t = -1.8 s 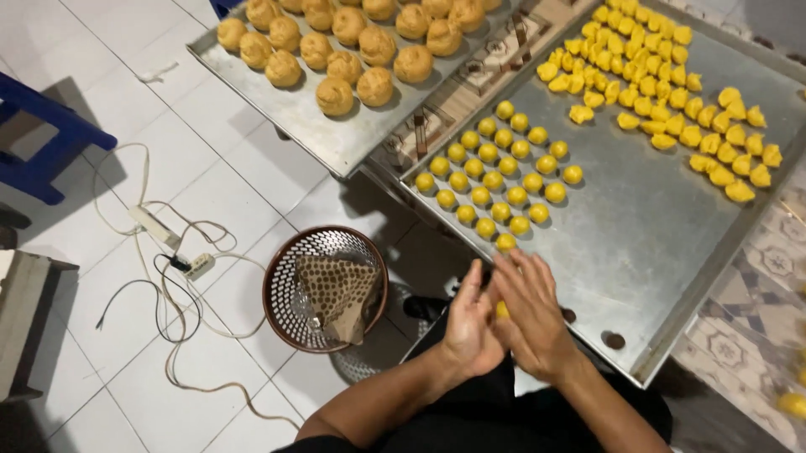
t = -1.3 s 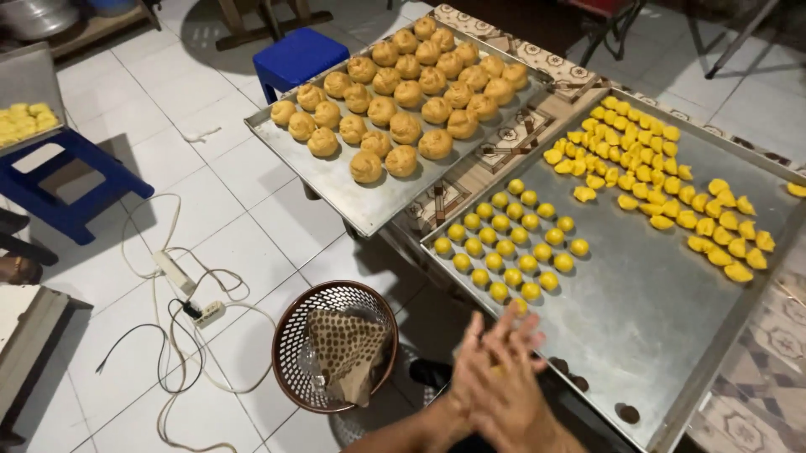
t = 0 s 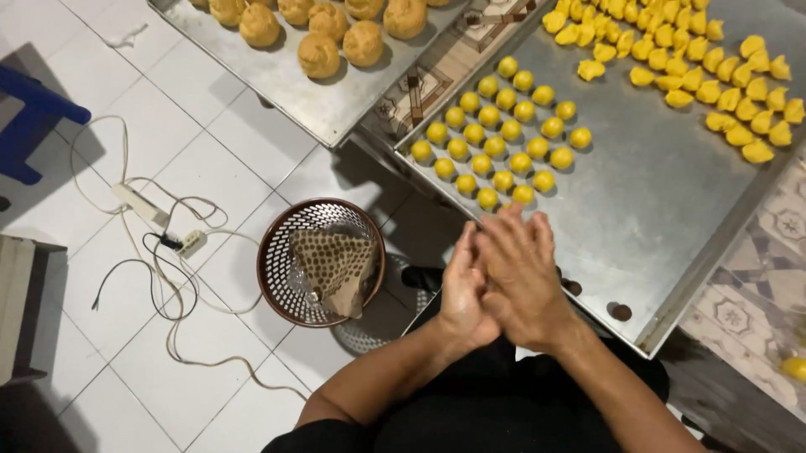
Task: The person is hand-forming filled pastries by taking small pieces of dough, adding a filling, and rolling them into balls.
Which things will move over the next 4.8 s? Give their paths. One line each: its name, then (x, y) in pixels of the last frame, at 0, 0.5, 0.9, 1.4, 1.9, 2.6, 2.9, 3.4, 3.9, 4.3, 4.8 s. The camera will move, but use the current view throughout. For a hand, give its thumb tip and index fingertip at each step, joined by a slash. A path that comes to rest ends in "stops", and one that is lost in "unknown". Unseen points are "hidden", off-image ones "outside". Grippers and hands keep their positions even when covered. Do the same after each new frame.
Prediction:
yellow dough ball: (489, 293) (487, 298) (492, 302) (499, 308) (505, 313) (530, 288) (537, 284) (537, 286) (538, 287) hidden hidden
left hand: (462, 220)/(515, 201) (444, 224)/(501, 196) (480, 229)/(526, 210) (474, 266)/(502, 210) (473, 238)/(525, 218) (500, 224)/(549, 222) (503, 231)/(553, 223) (495, 230)/(546, 214) (515, 230)/(571, 218) (480, 234)/(534, 215) (464, 239)/(523, 220)
right hand: (476, 304)/(472, 245) (479, 358)/(469, 295) (477, 324)/(472, 261) (467, 297)/(451, 246) (475, 340)/(466, 296) (544, 291)/(550, 217) (517, 295)/(516, 237) (485, 331)/(496, 270) (500, 331)/(502, 262) (477, 340)/(462, 287) (485, 328)/(481, 282)

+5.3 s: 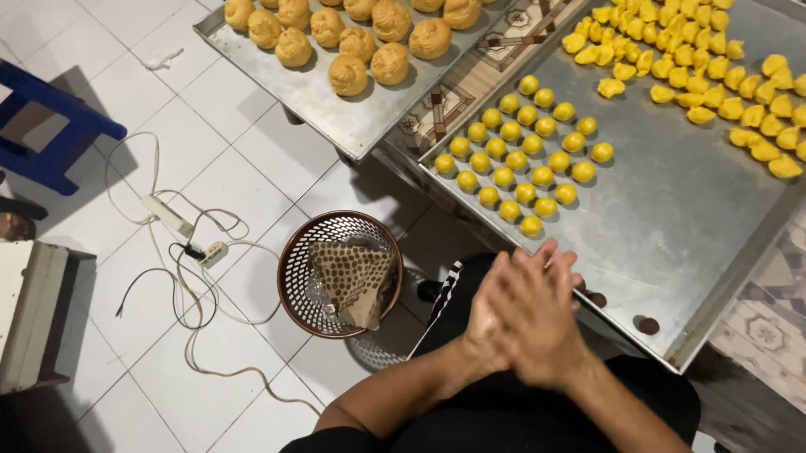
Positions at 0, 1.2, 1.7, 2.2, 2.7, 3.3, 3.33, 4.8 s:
yellow dough ball: hidden (521, 314) (528, 308) (526, 309) (527, 319) (536, 311) (531, 319) (501, 294)
left hand: (500, 253)/(551, 241) (495, 240)/(555, 235) (508, 253)/(565, 250) (499, 234)/(566, 230) (504, 241)/(557, 237) (497, 252)/(553, 245) (492, 250)/(550, 238) (489, 242)/(539, 229)
right hand: (496, 335)/(489, 287) (511, 336)/(514, 273) (513, 323)/(515, 268) (647, 305)/(670, 238) (511, 328)/(515, 273) (519, 322)/(521, 269) (516, 336)/(514, 282) (446, 370)/(432, 351)

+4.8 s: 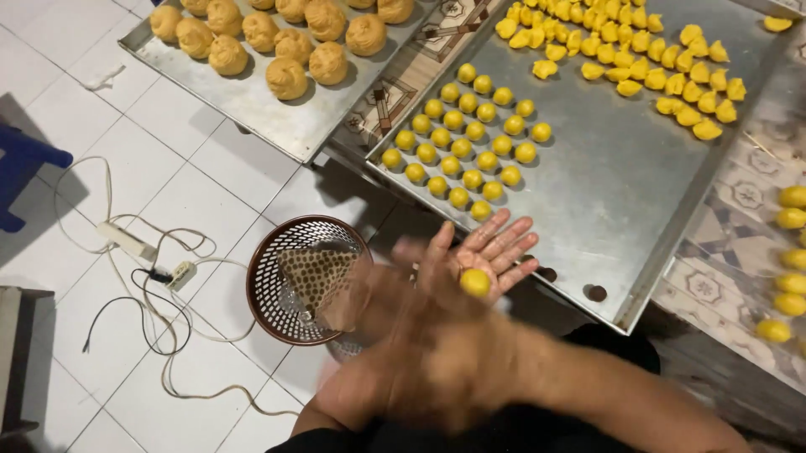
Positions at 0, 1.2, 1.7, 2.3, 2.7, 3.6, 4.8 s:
yellow dough ball: (475, 282) hidden (481, 285) (485, 295) hidden hidden (490, 292)
left hand: (458, 231)/(507, 214) (467, 214)/(519, 201) (440, 224)/(494, 198) (458, 229)/(514, 211) (461, 240)/(516, 220) (454, 235)/(509, 219) (467, 251)/(513, 233)
right hand: (419, 361)/(404, 343) (457, 303)/(453, 249) (473, 304)/(464, 258) (482, 323)/(478, 265) (461, 324)/(456, 275) (472, 319)/(463, 281) (476, 311)/(471, 263)

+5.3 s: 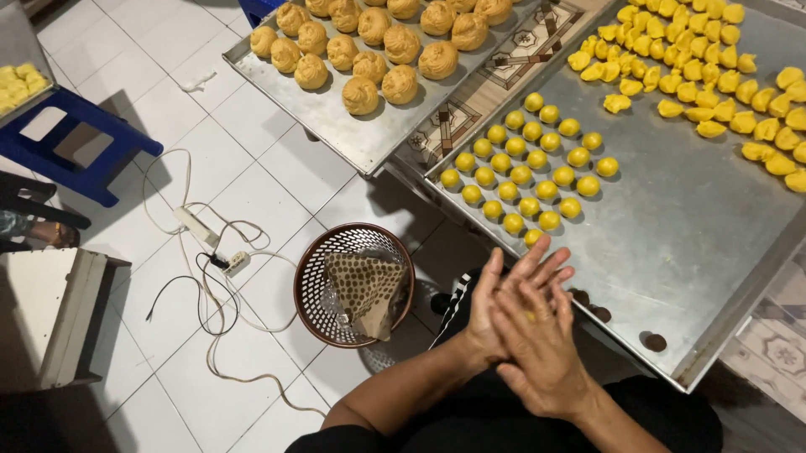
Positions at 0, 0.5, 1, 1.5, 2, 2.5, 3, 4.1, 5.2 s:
yellow dough ball: (533, 316) (527, 308) (524, 305) (532, 302) (529, 296) (532, 299) (559, 309) (502, 303) (539, 310)
left hand: (496, 253)/(552, 241) (507, 264)/(543, 246) (499, 251)/(553, 239) (500, 255)/(549, 243) (500, 237)/(555, 233) (510, 234)/(558, 228) (530, 242)/(586, 236) (470, 249)/(521, 238) (516, 263)/(564, 245)
right hand: (501, 354)/(498, 301) (507, 320)/(506, 275) (495, 349)/(491, 304) (513, 316)/(514, 269) (548, 323)/(553, 251) (536, 313)/(541, 256) (546, 317)/(556, 281) (483, 317)/(475, 282) (526, 322)/(521, 266)

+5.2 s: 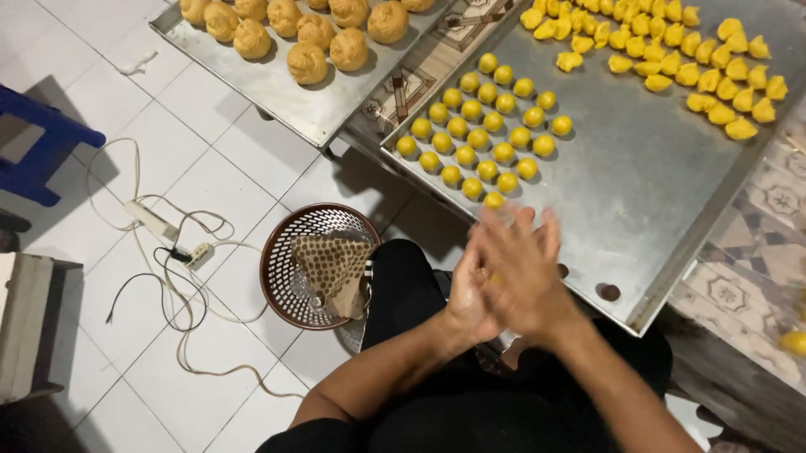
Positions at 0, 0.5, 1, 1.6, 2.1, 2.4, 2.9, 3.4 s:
left hand: (470, 235)/(515, 212) (449, 206)/(510, 187) (457, 224)/(495, 204) (453, 225)/(506, 209) (453, 228)/(497, 207) (471, 230)/(525, 220) (479, 208)/(535, 197) (469, 214)/(517, 201)
right hand: (482, 293)/(473, 237) (491, 301)/(487, 231) (470, 293)/(465, 239) (472, 292)/(466, 239) (451, 313)/(438, 270) (476, 321)/(465, 270) (533, 299)/(546, 234) (466, 313)/(463, 257)

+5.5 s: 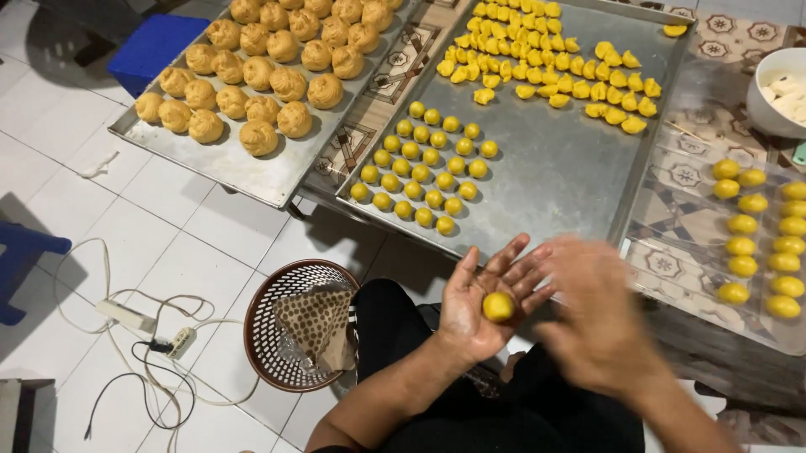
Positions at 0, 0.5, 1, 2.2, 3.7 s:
yellow dough ball: (497, 306) (493, 302) (526, 288) hidden (497, 296)
left hand: (469, 249)/(522, 237) (472, 248)/(523, 239) (497, 226)/(556, 217) (471, 242)/(522, 225) (452, 239)/(497, 219)
right hand: (529, 320)/(536, 255) (665, 341)/(659, 259) (722, 282)/(732, 192) (478, 321)/(471, 269) (456, 351)/(455, 291)

